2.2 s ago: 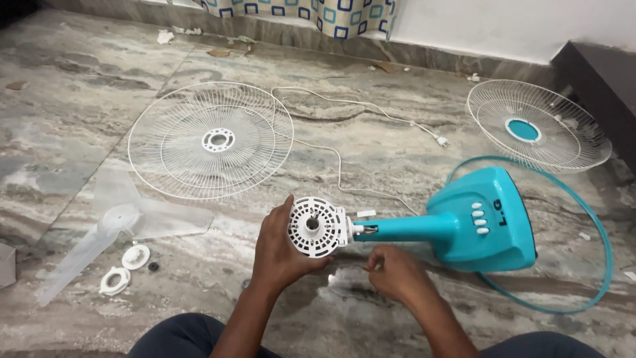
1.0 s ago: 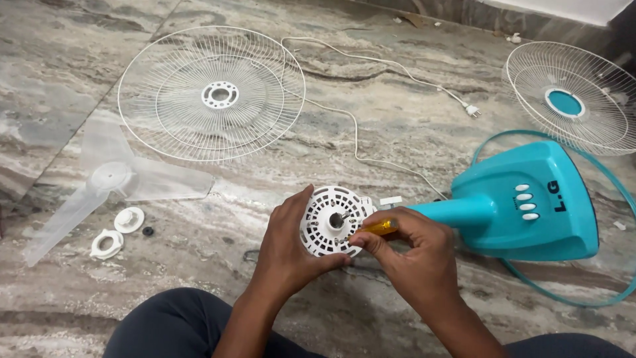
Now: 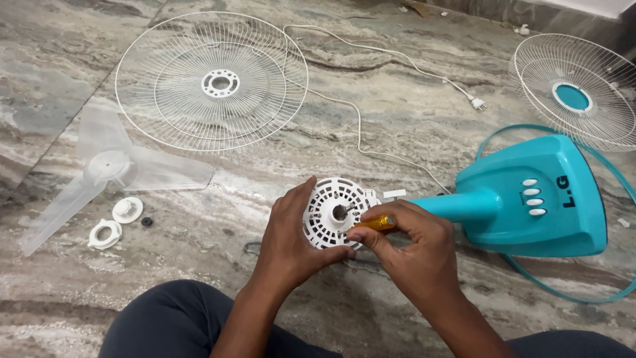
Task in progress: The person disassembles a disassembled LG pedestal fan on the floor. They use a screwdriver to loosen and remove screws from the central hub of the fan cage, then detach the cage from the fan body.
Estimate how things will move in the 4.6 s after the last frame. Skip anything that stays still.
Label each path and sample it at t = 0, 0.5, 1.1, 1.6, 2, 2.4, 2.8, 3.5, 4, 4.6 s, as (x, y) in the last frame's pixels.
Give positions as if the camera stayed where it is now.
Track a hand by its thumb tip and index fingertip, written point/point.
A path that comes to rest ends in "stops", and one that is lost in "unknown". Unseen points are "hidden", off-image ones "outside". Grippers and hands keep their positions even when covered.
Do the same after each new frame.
yellow-handled screwdriver: (372, 225) (367, 227) (365, 228) (360, 227) (361, 224) (358, 231) (353, 226) (357, 223) (357, 222) (360, 216)
right hand: (350, 232)/(362, 220) (345, 234)/(356, 223) (352, 237)/(350, 223) (349, 241)/(354, 199) (355, 231)/(367, 209) (347, 248)/(367, 225) (359, 228)/(358, 212) (356, 227)/(363, 203) (350, 236)/(362, 205) (370, 216)/(366, 197)

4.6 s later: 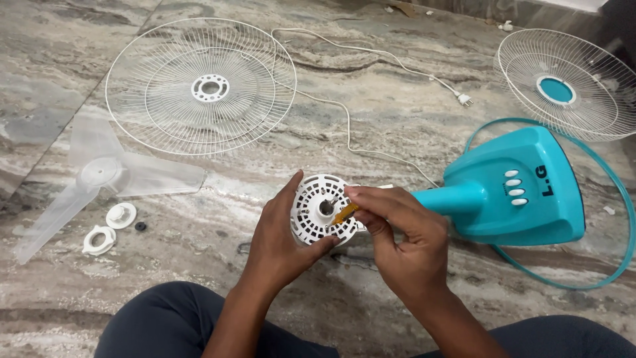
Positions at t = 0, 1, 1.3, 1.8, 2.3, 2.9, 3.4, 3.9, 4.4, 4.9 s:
left hand: (336, 245)/(298, 174) (338, 241)/(301, 195) (337, 243)/(302, 197) (336, 244)/(317, 224) (334, 244)/(324, 224) stops
right hand: (356, 212)/(352, 193) (345, 226)/(349, 202) (354, 215)/(355, 197) (350, 218)/(357, 205) (343, 227)/(350, 202) (347, 225)/(347, 205) (355, 214)/(352, 191) (354, 217)/(354, 201) (348, 223)/(353, 207) (345, 229)/(351, 205)

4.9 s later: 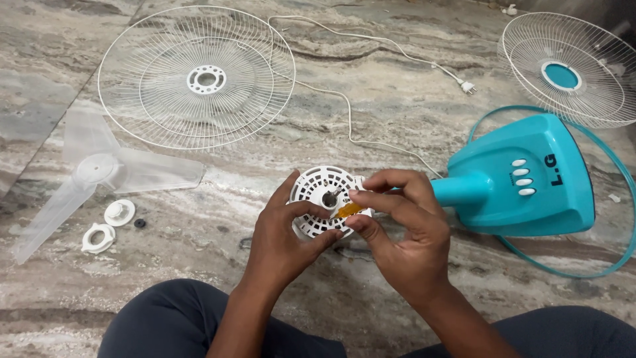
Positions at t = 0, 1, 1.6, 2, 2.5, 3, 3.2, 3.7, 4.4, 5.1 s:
yellow-handled screwdriver: (349, 210) (351, 204) (352, 205) (350, 210) (349, 207) (355, 200) (357, 198) (354, 198) (350, 203) (350, 203)
left hand: (339, 237)/(325, 217) (340, 237)/(327, 217) (334, 232)/(327, 218) (330, 232)/(327, 217) (329, 231)/(326, 215) (330, 225)/(326, 213) (330, 219)/(324, 209) (326, 212)/(321, 207) (323, 213)/(322, 201) (334, 214)/(325, 211)
right hand: (348, 220)/(354, 196) (359, 206)/(357, 182) (357, 207)/(354, 179) (352, 213)/(351, 185) (356, 208)/(351, 183) (367, 200)/(358, 178) (368, 200)/(361, 176) (363, 199)/(358, 177) (355, 209)/(354, 185) (352, 213)/(355, 189)

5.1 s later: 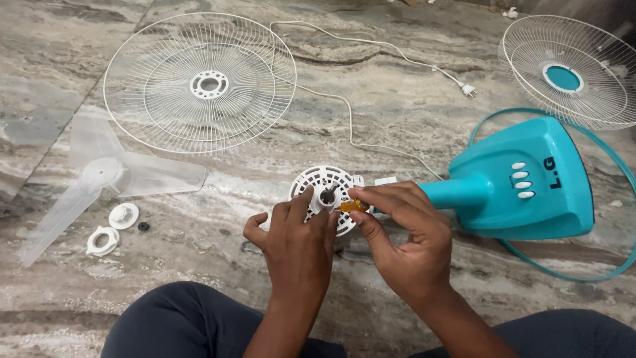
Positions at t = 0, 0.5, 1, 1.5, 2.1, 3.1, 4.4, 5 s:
yellow-handled screwdriver: (350, 206) (351, 207) (367, 211) (357, 211) (352, 213) (348, 216) (350, 216) (365, 204)
small metal screw: hidden hidden (304, 198) hidden hidden hidden (245, 200) (243, 198)
left hand: (335, 216)/(326, 214) (328, 214)/(323, 209) (297, 202)/(298, 192) (168, 209)/(159, 200) (164, 215)/(154, 207) (208, 207)/(210, 199) (239, 205)/(237, 201) (240, 198)/(238, 193)
right hand: (352, 216)/(354, 192) (351, 216)/(356, 192) (357, 212)/(358, 198) (348, 214)/(348, 196) (343, 217)/(343, 200) (342, 221)/(340, 204) (344, 221)/(340, 203) (354, 210)/(363, 177)

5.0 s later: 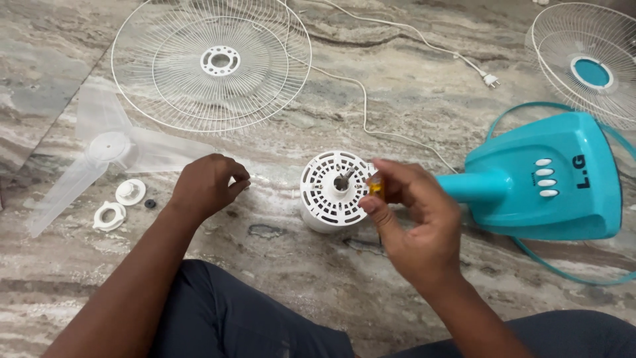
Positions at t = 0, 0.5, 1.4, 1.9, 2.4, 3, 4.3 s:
yellow-handled screwdriver: (376, 193) (420, 187) (360, 193) (355, 198) (354, 197) (371, 200) (362, 200)
left hand: (245, 183)/(243, 178) (296, 205)/(300, 141) (340, 236)/(331, 170) (342, 233)/(330, 167) (333, 209)/(323, 169) (335, 216)/(321, 179) (350, 236)/(332, 197)
right hand: (364, 199)/(374, 165) (416, 173)/(439, 144) (362, 197)/(378, 171) (349, 209)/(365, 179) (345, 212)/(361, 182) (356, 214)/(363, 173) (348, 215)/(360, 178)

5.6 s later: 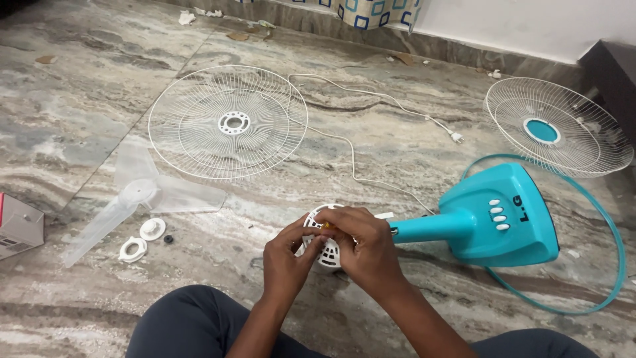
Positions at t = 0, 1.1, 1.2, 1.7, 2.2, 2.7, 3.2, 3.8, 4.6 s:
yellow-handled screwdriver: (327, 226) (334, 218) (332, 221) (331, 225) (320, 256) (319, 334) (310, 324) (322, 287) (348, 203)
left hand: (324, 237)/(321, 229) (325, 240)/(320, 226) (324, 239)/(321, 228) (326, 239)/(322, 229) (325, 240)/(322, 229) (320, 237)/(319, 229) (316, 238)/(316, 229) (320, 240)/(316, 231) (326, 251)/(312, 225)
right hand: (330, 231)/(320, 212) (330, 223)/(334, 205) (332, 221)/(329, 203) (335, 222)/(331, 205) (348, 226)/(325, 212) (342, 261)/(331, 257) (312, 325)/(316, 310) (316, 307)/(312, 303) (350, 200)/(353, 183)

